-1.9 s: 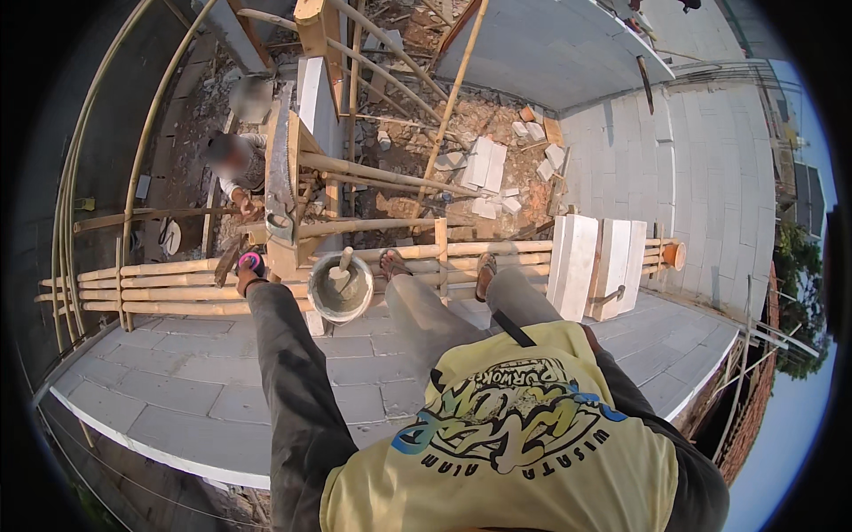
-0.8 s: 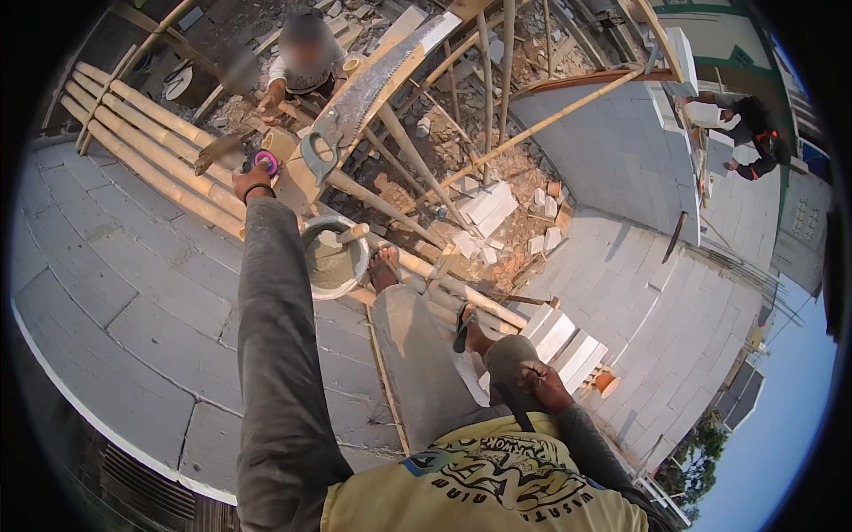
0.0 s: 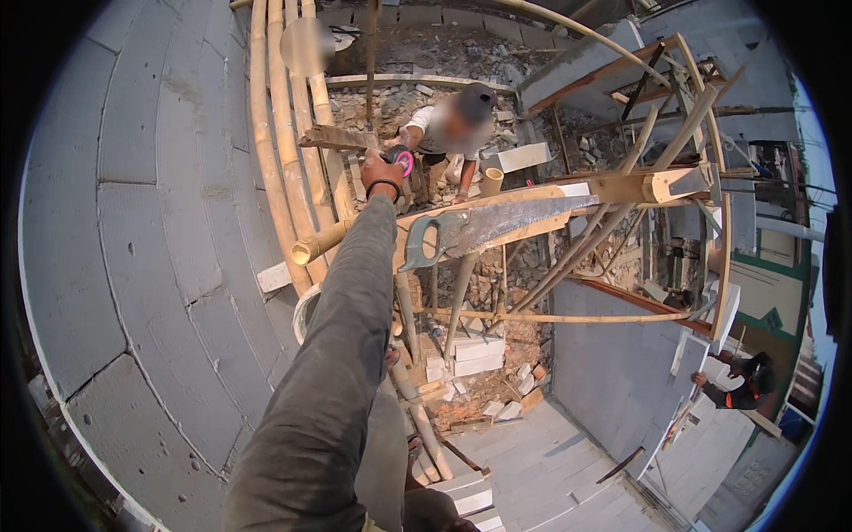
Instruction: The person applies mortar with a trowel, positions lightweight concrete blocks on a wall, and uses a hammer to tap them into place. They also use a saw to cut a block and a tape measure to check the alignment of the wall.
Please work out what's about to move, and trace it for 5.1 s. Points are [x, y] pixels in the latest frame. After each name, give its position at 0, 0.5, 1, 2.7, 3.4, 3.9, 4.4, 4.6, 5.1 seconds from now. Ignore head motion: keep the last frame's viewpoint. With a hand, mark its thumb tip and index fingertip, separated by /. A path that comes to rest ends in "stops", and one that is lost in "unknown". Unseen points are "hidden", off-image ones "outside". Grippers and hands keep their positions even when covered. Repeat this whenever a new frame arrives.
hand saw with green handle: [485, 222] [485, 222] [485, 222] [485, 222] [485, 222] [485, 222] [500, 221] [523, 243] [585, 488]
left hand: [401, 164]/[373, 155] [397, 155]/[369, 155] [407, 150]/[395, 141] [387, 469]/[358, 450] [380, 392]/[353, 377] [393, 207]/[362, 199] [410, 202]/[395, 199] [439, 212]/[435, 205] [541, 423]/[531, 350]
right hand: [460, 506]/[454, 508] [466, 492]/[461, 495] [455, 501]/[450, 503] outside outside outside outside outside outside

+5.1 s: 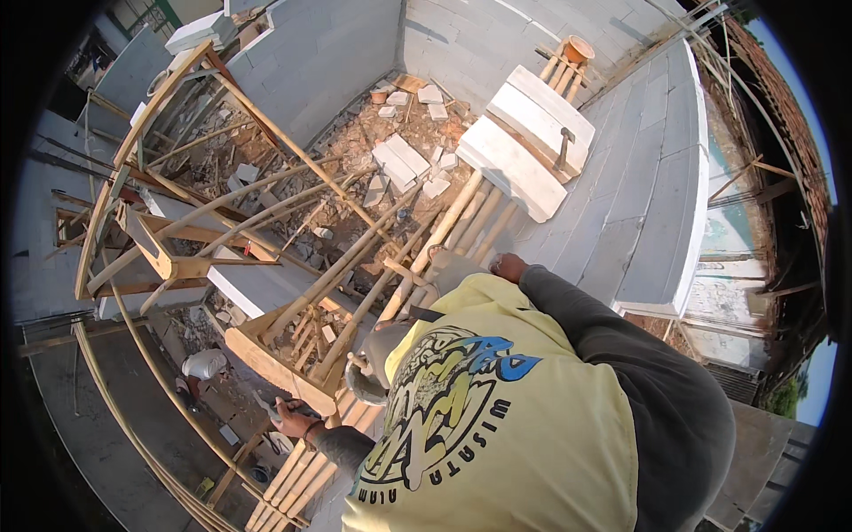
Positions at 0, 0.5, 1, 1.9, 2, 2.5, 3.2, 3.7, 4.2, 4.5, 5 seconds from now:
hand saw with green handle: [268, 407] [348, 301] [397, 271] [374, 256] [378, 242] [344, 277] [472, 277] [534, 277] [526, 275] [529, 264] [539, 260]
left hand: [277, 397]/[269, 407] [344, 318]/[347, 335] [376, 291]/[383, 302] [417, 244]/[398, 255] [419, 241]/[399, 248] [408, 267]/[388, 263] [346, 336]/[341, 337] [365, 297]/[358, 298] [367, 294]/[359, 297] [368, 286]/[359, 289] [389, 232]/[382, 237]
right hand: [492, 272]/[494, 273] [511, 254]/[508, 256] [531, 235]/[530, 237] [434, 221]/[436, 229] [400, 235]/[404, 248] [374, 240]/[374, 253] [502, 230]/[503, 242] [522, 283]/[523, 292] [518, 278]/[522, 286] [525, 270]/[523, 282] [539, 268]/[536, 277]

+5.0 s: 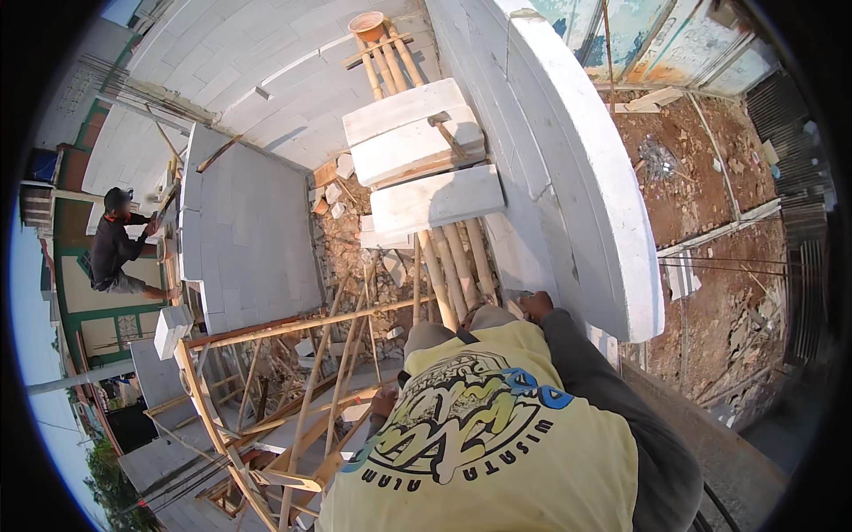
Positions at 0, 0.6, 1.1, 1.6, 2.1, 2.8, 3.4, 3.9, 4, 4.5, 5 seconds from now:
hand saw with green handle: [513, 298] [501, 264] [453, 225] [427, 213] [404, 217] [393, 219] [405, 218] [424, 195] [434, 174] [464, 112] [470, 129]
wooden-handled hammer: [446, 132] [446, 132] [446, 132] [446, 132] [450, 128] [411, 109] [419, 114] stops
left hand: [395, 388]/[396, 390] [396, 264]/[390, 262] [457, 209]/[463, 224] [439, 226]/[437, 230] [434, 237]/[426, 247] [423, 227]/[418, 237] [431, 237]/[425, 243] [443, 223]/[440, 224] [444, 205]/[441, 204] [458, 234]/[455, 239] [405, 220]/[397, 225]
right hand: [521, 299]/[527, 306] [501, 255]/[507, 267] [443, 212]/[457, 223] [436, 179]/[441, 181] [459, 149]/[465, 140] [433, 115]/[430, 106] [434, 226]/[435, 225] [441, 251]/[447, 235] [445, 235]/[449, 219] [463, 136]/[466, 129] [505, 205]/[516, 208]

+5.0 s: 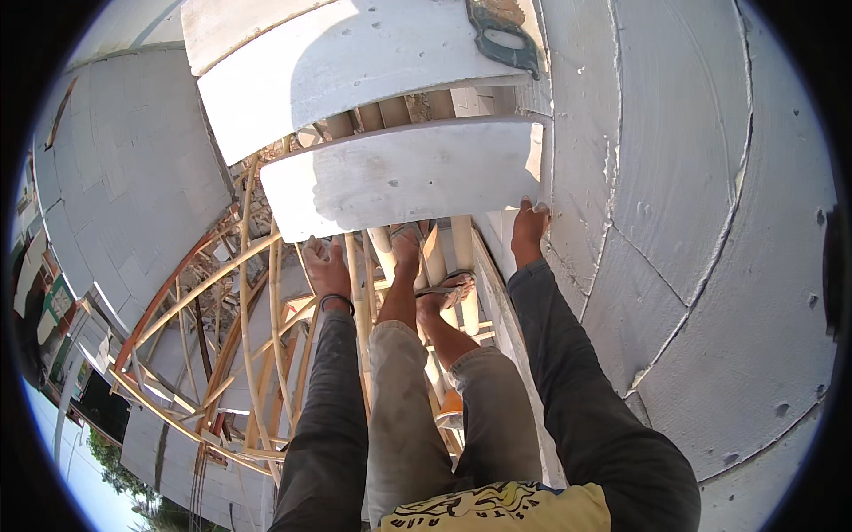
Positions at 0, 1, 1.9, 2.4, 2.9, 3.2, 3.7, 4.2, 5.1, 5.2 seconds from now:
hand saw with green handle: [502, 29] [502, 29] [502, 29] [502, 29] [481, 2] [477, 10] [628, 178] [607, 283] [533, 387] [537, 376]
white lightweight concrete block: [403, 176] [397, 195] [389, 178] stops
left hand: [336, 239]/[319, 238] [262, 202]/[269, 202] [230, 182]/[204, 203] [208, 127]/[212, 138] [220, 146]/[195, 158] [409, 220]/[393, 172] [464, 214]/[442, 164] [506, 258]/[514, 232] [386, 397]/[380, 378] [377, 386]/[375, 368]
right hand: [527, 195]/[542, 199] [531, 215]/[525, 203] [533, 106]/[556, 97] [529, 64]/[522, 68] [461, 59]/[478, 35] [461, 74]/[466, 41] [611, 248]/[631, 231] [602, 380]/[618, 352] [518, 434]/[547, 405] [507, 437]/[538, 403]

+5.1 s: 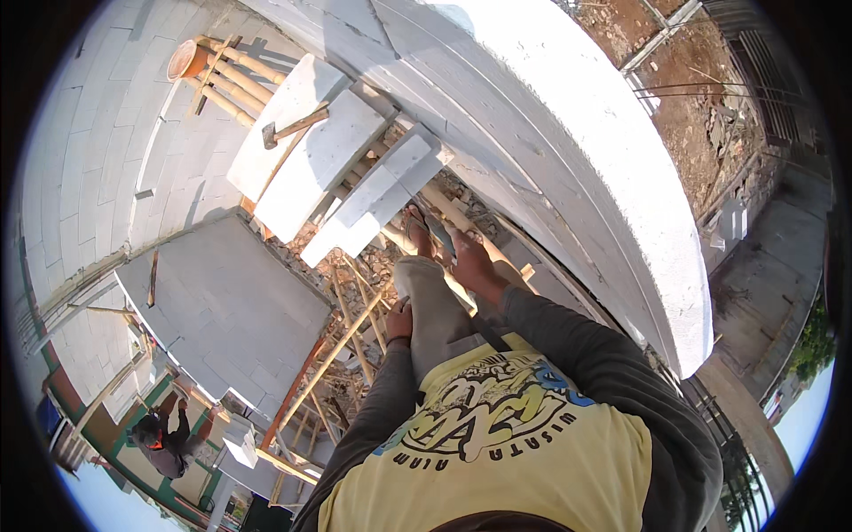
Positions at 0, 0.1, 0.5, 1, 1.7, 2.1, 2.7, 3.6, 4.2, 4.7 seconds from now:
hand saw with green handle: [426, 219] [439, 216] [455, 210] [451, 209] [550, 313] [578, 334] [538, 306] [391, 208] [405, 208] [406, 202]
left hand: [408, 302]/[405, 297] [393, 291]/[394, 287] [347, 256]/[353, 255] [367, 228]/[372, 227] [398, 265]/[398, 258] [396, 284]/[391, 279] [393, 291]/[394, 287] [389, 219]/[375, 217] [384, 201]/[365, 179] [355, 196]/[363, 186]
right hand: [444, 253]/[450, 227] [441, 259]/[446, 230] [432, 237]/[432, 226] [420, 238]/[424, 225] [500, 307]/[504, 296] [525, 325]/[528, 310] [516, 306]/[520, 278] [450, 261]/[451, 235] [463, 269]/[464, 245] [465, 261]/[468, 236]

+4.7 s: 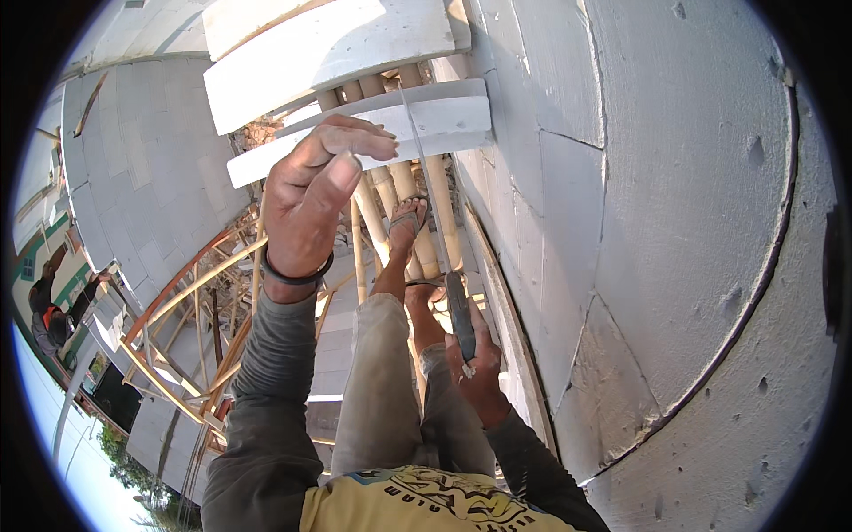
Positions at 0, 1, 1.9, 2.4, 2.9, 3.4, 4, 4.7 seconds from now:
hand saw with green handle: [434, 219] [421, 220] [428, 217] [425, 226] [437, 246] [425, 204] [423, 191] [424, 244]
white lightweight concrete block: [362, 130] [362, 130] [362, 130] [350, 141] [355, 161] [353, 158] [350, 139] [360, 170]
left hand: [351, 171]/[379, 151] outside [302, 163]/[325, 147] [362, 141]/[363, 111] [372, 180]/[377, 151] [373, 176]/[377, 147] [362, 149]/[369, 120] [363, 177]/[372, 152]
right hand: [453, 338]/[476, 303] [442, 341]/[462, 303] [448, 341]/[467, 302] [441, 347]/[464, 314] [447, 386]/[470, 355] [441, 321]/[463, 289] [433, 311]/[453, 277] [441, 358]/[458, 327]

